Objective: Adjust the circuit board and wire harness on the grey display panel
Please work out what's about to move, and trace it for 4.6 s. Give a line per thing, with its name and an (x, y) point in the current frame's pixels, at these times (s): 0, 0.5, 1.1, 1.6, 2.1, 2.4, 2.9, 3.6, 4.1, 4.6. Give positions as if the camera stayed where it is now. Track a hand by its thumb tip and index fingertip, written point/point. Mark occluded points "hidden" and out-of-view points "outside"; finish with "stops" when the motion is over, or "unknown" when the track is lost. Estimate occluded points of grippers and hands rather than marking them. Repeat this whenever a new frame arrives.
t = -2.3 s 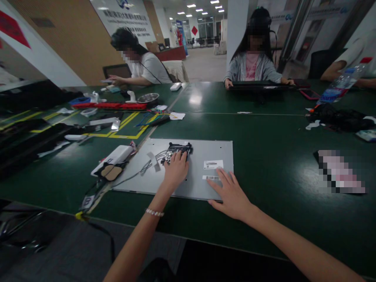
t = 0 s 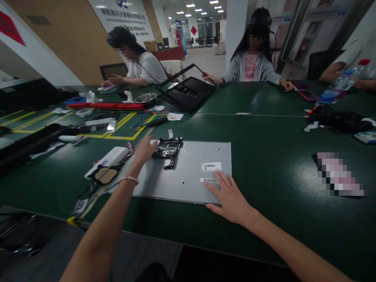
grey display panel: (175, 169) (179, 175) (194, 181) (216, 186) (240, 186) (248, 185) (253, 185) stops
circuit board in black bracket with wire harness: (167, 150) (167, 150) (167, 150) (167, 150) (167, 150) (167, 150) (167, 150) (235, 164) (241, 168) (252, 178)
left hand: (156, 141)/(153, 137) (141, 152)/(141, 151) (136, 154)/(143, 157) (153, 161)/(159, 161) (177, 160)/(180, 160) (187, 161)/(189, 159) (201, 166)/(199, 159) (226, 174)/(225, 146) (232, 179)/(233, 148) (244, 191)/(244, 159)

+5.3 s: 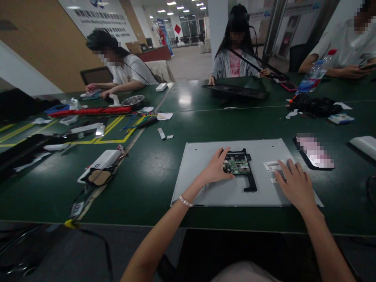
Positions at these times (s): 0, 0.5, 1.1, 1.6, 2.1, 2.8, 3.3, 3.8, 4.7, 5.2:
long grey tape strip: (162, 133) (162, 133) (162, 133) (162, 133) (162, 133) (164, 134) (200, 147) (205, 154) (207, 155) (208, 156)
short grey tape strip: (170, 136) (170, 136) (170, 136) (170, 136) (170, 136) hidden hidden hidden (240, 144) (239, 149)
left hand: (234, 178)/(229, 148) (226, 187)/(216, 160) (227, 187)/(215, 162) (197, 158)/(193, 145) (161, 139)/(164, 138) (171, 136)/(173, 138) (198, 153)/(200, 153) (207, 162)/(209, 161) (212, 164)/(214, 158) (213, 162)/(212, 155)
right hand: (277, 175)/(280, 162) (278, 174)/(281, 162) (280, 173)/(281, 163) (248, 159)/(245, 147) (249, 154)/(248, 141) (249, 155)/(247, 142) (250, 154)/(247, 142) (234, 157)/(226, 149) (241, 147)/(235, 143) (241, 151)/(237, 151)

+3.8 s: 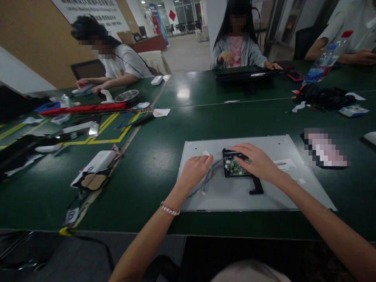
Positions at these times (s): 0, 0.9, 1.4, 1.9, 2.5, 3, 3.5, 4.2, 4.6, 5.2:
long grey tape strip: (206, 154) (208, 156) (209, 157) (211, 162) (212, 162) (213, 168) (217, 178) stops
left hand: (208, 163)/(210, 162) (213, 166)/(215, 159) (215, 163)/(214, 156) (206, 156)/(206, 150) (207, 159)/(209, 151) (208, 155)/(210, 155) (211, 163)/(213, 164) (208, 167)/(214, 166) (212, 166)/(215, 168) (212, 170)/(214, 170)
right hand: (238, 159)/(229, 150) (245, 146)/(238, 142) (245, 150)/(240, 151) (246, 152)/(240, 152) (250, 149)/(243, 143) (245, 154)/(237, 147) (227, 183)/(216, 177) (222, 182)/(218, 183) stops

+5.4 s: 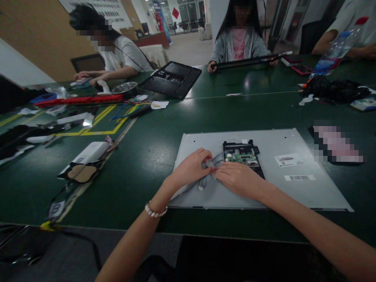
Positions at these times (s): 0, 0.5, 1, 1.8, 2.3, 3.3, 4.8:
grey display panel: (248, 167) (248, 167) (248, 167) (243, 168) (233, 168) (202, 165) (175, 159)
circuit board in black bracket with wire harness: (241, 157) (241, 157) (241, 157) (241, 157) (241, 157) (201, 155) (168, 143)
long grey tape strip: (211, 165) (213, 174) (211, 179) (196, 178) stops
left hand: (211, 167)/(213, 162) (214, 175)/(215, 162) (215, 177)/(214, 157) (192, 146)/(190, 136) (190, 148)/(188, 137) (193, 150)/(191, 140) (179, 145)/(172, 140)
right hand: (219, 179)/(215, 180) (242, 151)/(235, 148) (310, 165)/(309, 154) (304, 176)/(302, 163) (280, 184)/(280, 166) (248, 197)/(243, 168) (192, 173)/(193, 157)

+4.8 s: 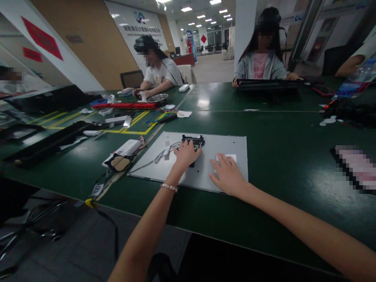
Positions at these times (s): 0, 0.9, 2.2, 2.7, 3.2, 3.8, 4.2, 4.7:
circuit board in black bracket with wire harness: (191, 146) (183, 140) (183, 140) (183, 140) (183, 140) (183, 140) (182, 141) (200, 147)
long grey tape strip: (167, 151) (167, 151) hidden hidden (177, 123) (180, 126) (182, 128) (182, 128)
left hand: (199, 149)/(194, 143) (189, 131)/(188, 126) unknown

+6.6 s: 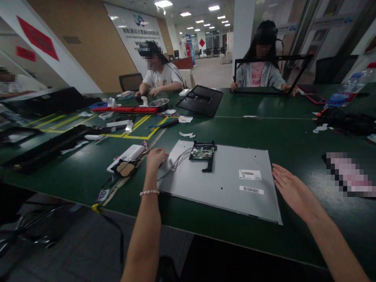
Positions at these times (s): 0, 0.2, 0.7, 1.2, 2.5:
grey display panel: (216, 177) (218, 177) (231, 182) (244, 183) (264, 186)
right hand: (281, 172)/(275, 165) (286, 176)/(281, 167) (303, 182)/(297, 171) (314, 183)/(311, 173) (322, 187)/(326, 176)

